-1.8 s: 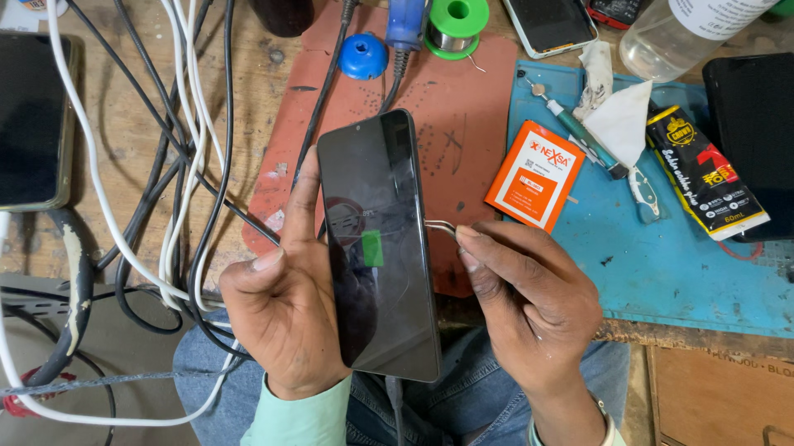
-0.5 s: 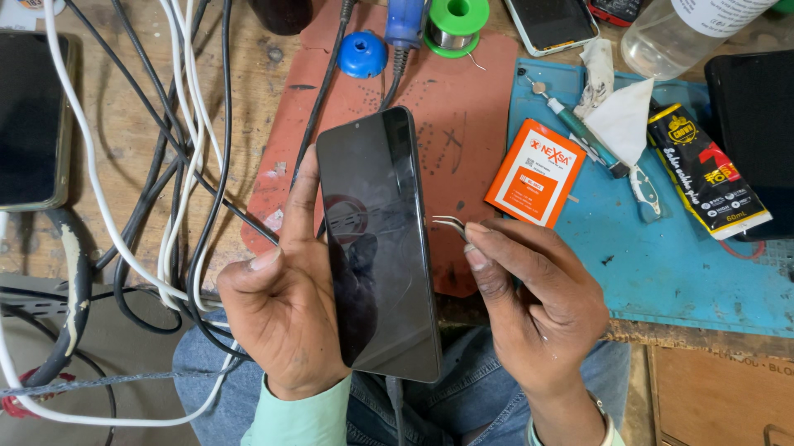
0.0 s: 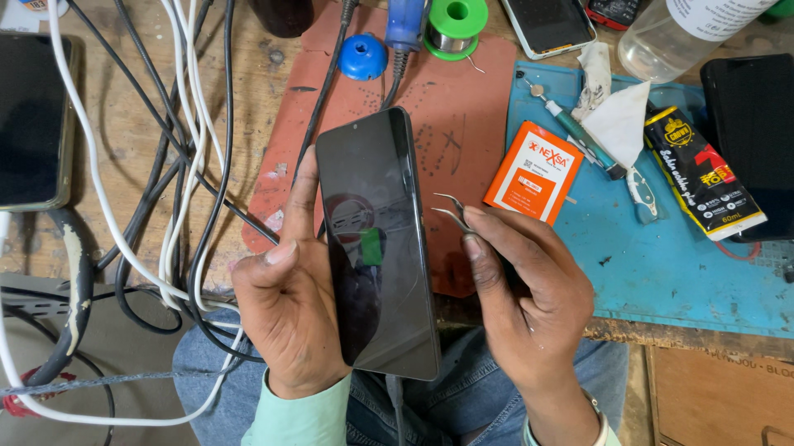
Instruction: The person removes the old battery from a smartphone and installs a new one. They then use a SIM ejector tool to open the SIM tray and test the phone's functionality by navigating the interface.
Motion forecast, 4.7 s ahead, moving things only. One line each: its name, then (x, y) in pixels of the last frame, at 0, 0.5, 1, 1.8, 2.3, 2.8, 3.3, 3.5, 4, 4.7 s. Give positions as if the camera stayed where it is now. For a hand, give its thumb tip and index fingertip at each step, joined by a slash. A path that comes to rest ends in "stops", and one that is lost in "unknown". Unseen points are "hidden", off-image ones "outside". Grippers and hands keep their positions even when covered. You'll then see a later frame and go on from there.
black smartphone without back cover: (377, 244) (329, 282) (306, 316) (306, 305) (305, 304) (307, 296) (301, 296) (307, 296) (328, 298) (344, 302)
curved metal tweezers: (464, 222) (458, 262) stops
black BIG W battery: hidden (341, 290) (324, 314) (324, 304) (323, 299) (326, 292) (320, 292) (324, 291) (342, 292) (351, 292)
small flat metal blade: hidden (369, 372) (332, 401) (332, 396) (327, 390) (346, 397) (338, 391) (336, 397) (364, 393) (381, 378)
left hand: (276, 236)/(319, 165) (283, 331)/(354, 236) (262, 332)/(363, 281) (261, 319)/(336, 250) (258, 313)/(343, 273) (265, 306)/(332, 258) (255, 301)/(327, 241) (257, 301)/(331, 242) (285, 305)/(349, 244) (295, 302)/(359, 253)
right hand: (468, 237)/(477, 207) (425, 356)/(438, 316) (361, 410)/(349, 397) (351, 392)/(352, 389) outside/(340, 386) (332, 432)/(344, 403) (360, 391)/(359, 362) (353, 421)/(347, 386) (389, 403)/(380, 379) (407, 377)/(396, 348)

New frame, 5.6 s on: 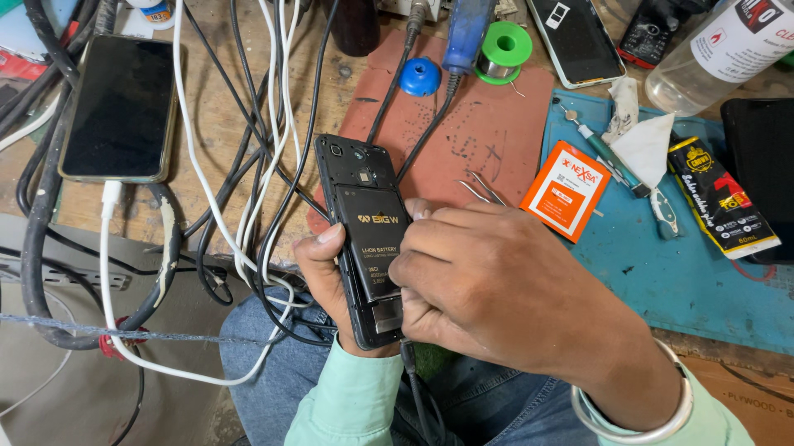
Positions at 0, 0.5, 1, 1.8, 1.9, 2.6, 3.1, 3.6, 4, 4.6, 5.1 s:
black smartphone without back cover: (366, 240) (363, 241) (375, 242) (387, 238) (389, 237) (391, 235) (390, 234) (390, 232) (390, 234) (399, 233) (411, 230)
black BIG W battery: (375, 242) (382, 241) (508, 163) (527, 140) stops
orange Nexsa battery: (566, 190) (566, 190) (566, 190) (566, 190) (568, 187) (630, 221) (414, 236) (390, 230) (390, 233) (395, 231) (417, 229)
small flat metal blade: (387, 316) (393, 315) (396, 314) (404, 313) (404, 311) (407, 309) (417, 306) (412, 306) (411, 306) (407, 305) (416, 316)
left hand: (321, 230)/(370, 207) (321, 233)/(384, 202) (326, 233)/(424, 203) (332, 228)/(407, 181) (336, 226)/(406, 179) (340, 227)/(410, 181) (345, 229)/(423, 175) (344, 225)/(440, 179) (344, 223)/(440, 186) (355, 219)/(449, 183) (369, 217)/(441, 170)
right hand: (403, 317)/(418, 289) (423, 297)/(423, 276) (529, 199)/(549, 175) (557, 238)/(598, 165) (551, 237)/(590, 156) (680, 230)/(616, 208) (456, 281)/(440, 233) (443, 305)/(412, 244) (437, 304)/(413, 247) (430, 334)/(420, 295) (430, 344)/(426, 318)

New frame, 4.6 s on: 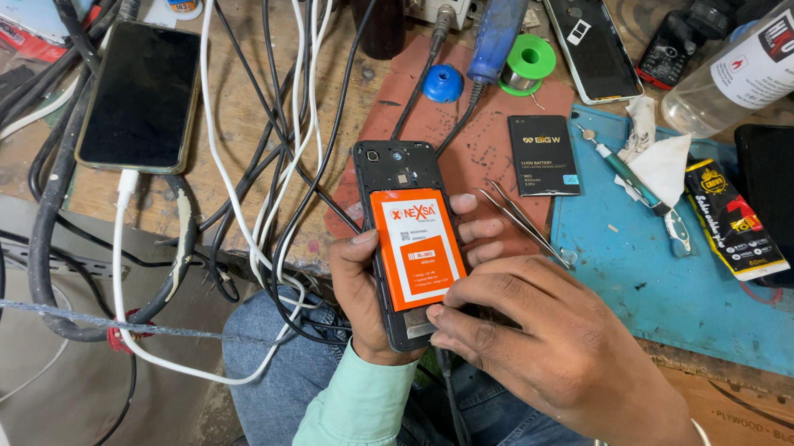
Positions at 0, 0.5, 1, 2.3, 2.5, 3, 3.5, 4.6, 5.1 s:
black smartphone without back cover: (412, 245) (425, 242) (429, 245) (437, 239) (433, 245) (448, 247) (440, 251) (484, 267) (475, 261)
curved metal tweezers: (527, 223) (527, 223) (527, 223) (527, 223) (527, 223) (527, 223) (527, 223) (557, 231) (550, 238)
orange Nexsa battery: (418, 248) (440, 246) (446, 253) (456, 259) (453, 261) (473, 270) (471, 274) hidden hidden
small flat metal blade: (419, 323) (430, 335) (529, 298) hidden hidden hidden hidden hidden hidden
left hand: (367, 229)/(467, 196) (382, 227)/(459, 181) (375, 244)/(446, 177) (404, 257)/(463, 188) (387, 253)/(476, 201) (419, 273)/(471, 193) (403, 278)/(461, 199) (552, 297)/(442, 170) (542, 279)/(440, 169)
right hand: (443, 356)/(435, 313) (442, 366)/(439, 338) (539, 295)/(509, 259) (474, 303)/(466, 290) (496, 314)/(460, 305) (459, 347)/(446, 307) (465, 348)/(450, 310) (543, 241)/(552, 223) (539, 265)/(555, 235)

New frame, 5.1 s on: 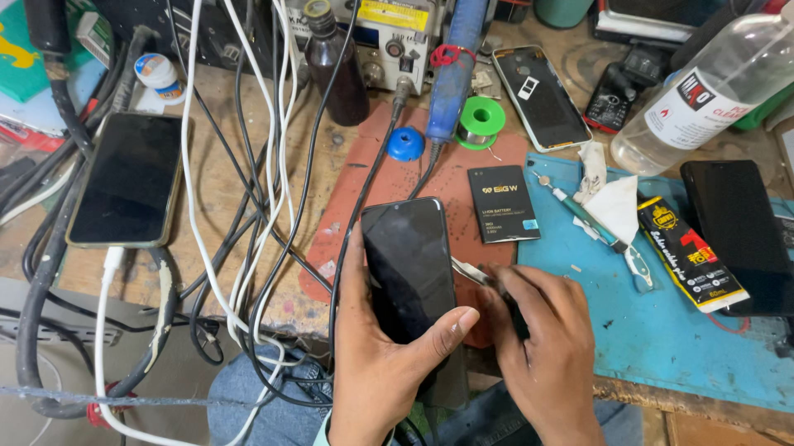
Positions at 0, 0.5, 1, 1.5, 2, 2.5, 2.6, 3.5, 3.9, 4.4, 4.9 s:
black smartphone without back cover: (414, 301) (396, 279) (395, 275) (404, 285) (412, 294) (419, 299) stops
curved metal tweezers: (478, 275) (493, 286) (493, 286) (493, 286) (488, 278) (494, 294) (491, 295) stops
left hand: (473, 315)/(380, 216) (454, 288)/(339, 205) (456, 286)/(346, 199) (460, 309)/(354, 210) (471, 333)/(380, 211) (476, 333)/(387, 213) (476, 335)/(385, 215) (477, 334)/(385, 214) (475, 335)/(384, 216) stops
right hand: (488, 299)/(501, 269) (442, 363)/(458, 354) (441, 352)/(457, 350) (450, 350)/(453, 333) (495, 296)/(507, 272) (505, 309)/(510, 284) (504, 312)/(509, 285) (504, 313)/(508, 289) (503, 317)/(505, 292) stops

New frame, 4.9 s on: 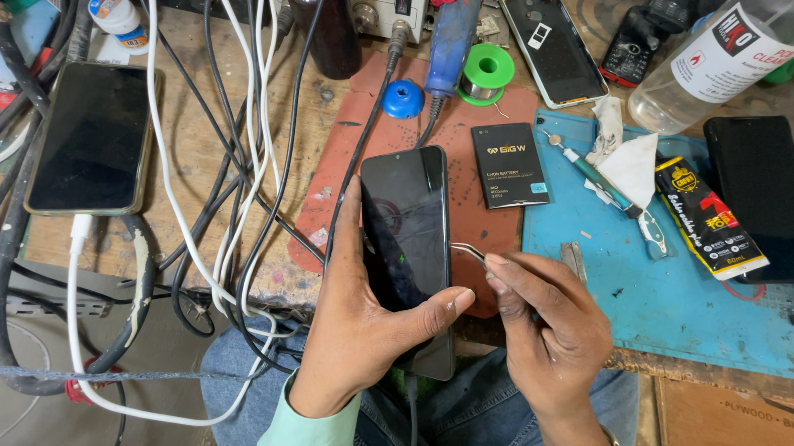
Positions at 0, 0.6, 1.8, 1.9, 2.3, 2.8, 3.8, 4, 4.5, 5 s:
left hand: (464, 296)/(368, 177) (463, 298)/(369, 176) (469, 300)/(374, 174) (467, 300)/(373, 174) (468, 302)/(376, 174) (470, 302)/(372, 172) (473, 307)/(379, 176) (469, 310)/(381, 180) (471, 310)/(376, 179) (467, 324)/(376, 185)
right hand: (496, 281)/(499, 257) (493, 281)/(496, 257) (498, 282)/(505, 261) (497, 282)/(503, 261) (494, 286)/(497, 262) (497, 283)/(504, 254) (497, 291)/(495, 260) (496, 291)/(496, 259) (499, 295)/(495, 264) (501, 297)/(496, 269)

